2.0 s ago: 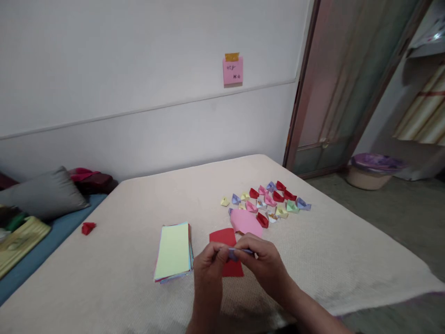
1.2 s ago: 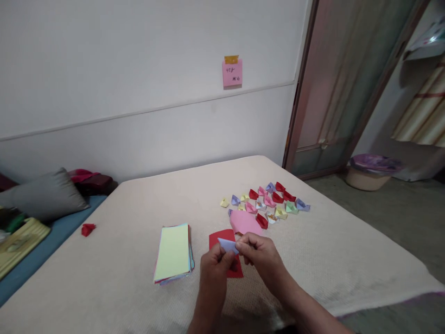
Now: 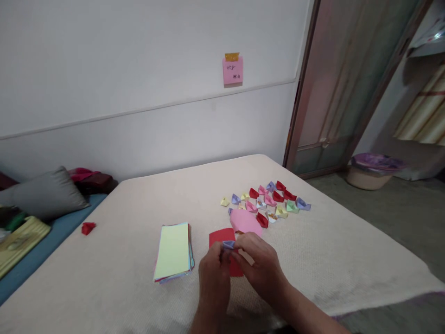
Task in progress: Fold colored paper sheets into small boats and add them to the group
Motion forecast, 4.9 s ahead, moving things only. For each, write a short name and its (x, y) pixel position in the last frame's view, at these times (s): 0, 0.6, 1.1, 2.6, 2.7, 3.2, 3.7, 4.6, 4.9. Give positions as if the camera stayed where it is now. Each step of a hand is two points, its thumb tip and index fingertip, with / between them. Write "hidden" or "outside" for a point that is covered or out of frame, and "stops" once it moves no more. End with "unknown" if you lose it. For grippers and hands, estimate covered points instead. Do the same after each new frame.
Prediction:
lavender paper boat: (229, 245) (234, 248) (232, 251) (234, 250) (234, 250) (234, 255) (225, 249) (230, 251) (230, 250)
left hand: (227, 250)/(229, 261) (228, 244)/(230, 246) (231, 252)/(226, 256) (232, 251)/(233, 246) (229, 250)/(233, 245) (226, 253)/(233, 243) (217, 249)/(220, 239) (227, 255)/(222, 238) (228, 254)/(224, 237)
right hand: (235, 251)/(234, 254) (237, 245)/(240, 255) (236, 245)/(240, 254) (234, 238)/(238, 248) (234, 239)/(237, 246) (231, 243)/(238, 250) (232, 252)/(235, 253) (235, 244)/(242, 249) (235, 244)/(241, 249)

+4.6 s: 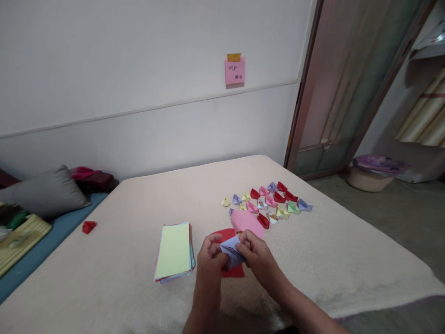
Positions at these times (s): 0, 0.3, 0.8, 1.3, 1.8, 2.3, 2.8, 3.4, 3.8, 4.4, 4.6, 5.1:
lavender paper boat: (232, 251) (232, 250) (236, 245) (233, 243) (231, 240) (236, 247) (236, 246) (230, 246) (226, 244) (226, 244) (230, 243) (234, 250)
left hand: (229, 256)/(223, 238) (230, 254)/(225, 237) (234, 249)/(231, 237) (230, 246)/(226, 235) (232, 245)/(226, 232) (234, 249)/(229, 235) (240, 252)/(230, 239) (228, 249)/(231, 249) (223, 245)/(227, 246) (226, 246)/(228, 249) (224, 248)/(229, 254) (228, 250)/(233, 257)
right hand: (237, 244)/(244, 249) (237, 245)/(243, 249) (241, 246)/(243, 248) (239, 250)/(237, 243) (234, 246)/(232, 242) (239, 241)/(239, 238) (240, 240)/(242, 234) (236, 243)/(239, 238) (237, 239)/(239, 237) (234, 248)/(235, 247) (238, 250)/(231, 234) (237, 251)/(231, 250)

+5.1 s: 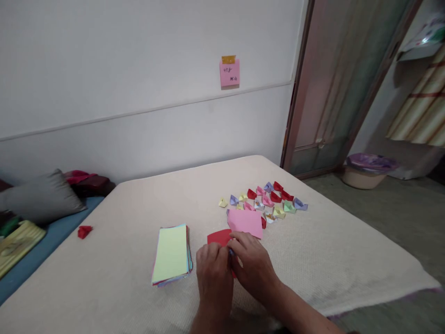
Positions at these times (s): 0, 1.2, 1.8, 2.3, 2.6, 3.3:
lavender paper boat: (230, 251) (228, 246) (229, 246) (230, 257) (231, 260) (221, 247)
left hand: (224, 251)/(230, 258) (219, 250)/(222, 258) (223, 252)/(227, 251) (226, 252)/(227, 257) (226, 256)/(229, 265) (220, 246)/(218, 254)
right hand: (234, 252)/(228, 252) (235, 249)/(236, 255) (232, 251)/(232, 255) (233, 254)/(234, 258) (234, 254)/(237, 263) (234, 237)/(232, 245)

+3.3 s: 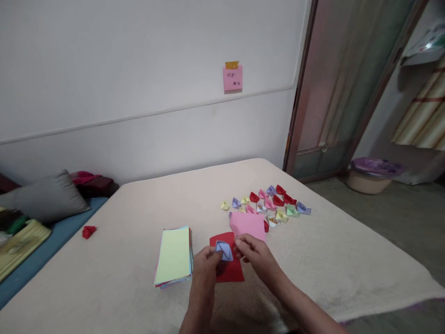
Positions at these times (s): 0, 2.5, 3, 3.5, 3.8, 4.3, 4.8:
lavender paper boat: (224, 250) (306, 225) stops
pink paper sheet: (248, 225) (248, 225) (248, 225) (248, 225) (248, 225) (241, 243) (233, 250)
left hand: (223, 248)/(221, 257) (238, 252)/(237, 261) (239, 255)/(239, 263) (234, 254)/(234, 262) (225, 249)/(226, 258) (216, 247)/(214, 241) (225, 247)/(225, 229)

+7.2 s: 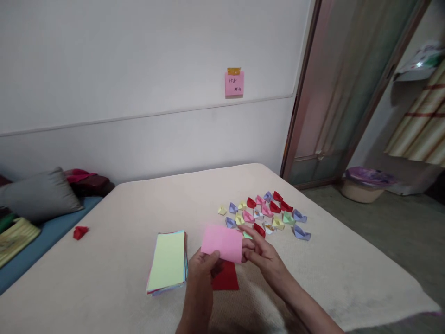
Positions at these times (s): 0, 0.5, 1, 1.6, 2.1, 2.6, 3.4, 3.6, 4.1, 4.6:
pink paper sheet: (222, 243) (227, 242) (229, 242) (230, 251) (221, 243) (224, 240) (225, 244) (225, 244) (229, 248) (234, 252)
left hand: (222, 249)/(221, 245) (224, 251)/(225, 248) (224, 260)/(222, 239) (225, 251)/(228, 255) (220, 248)/(223, 244) (222, 249)/(225, 248) (234, 256)/(234, 248) (232, 256)/(232, 248) (229, 256)/(221, 236) (230, 258)/(218, 233)
right hand: (243, 251)/(236, 227) (240, 255)/(236, 253) (243, 254)/(238, 253) (243, 252)/(236, 233) (239, 261)/(229, 249) (238, 250)/(237, 256) (241, 252)/(244, 258) (241, 254)/(244, 255) (236, 258)/(241, 222) (237, 260)/(232, 245)

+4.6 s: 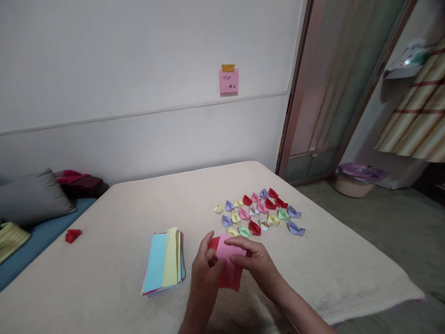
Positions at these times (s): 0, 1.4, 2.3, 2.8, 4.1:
left hand: (226, 256)/(213, 232) (228, 256)/(226, 264) (230, 256)/(229, 257) (226, 252)/(226, 254) (205, 241)/(216, 246)
right hand: (232, 258)/(227, 243) (232, 254)/(232, 247) (235, 253)/(234, 236) (227, 250)/(229, 258) (225, 259)/(224, 249)

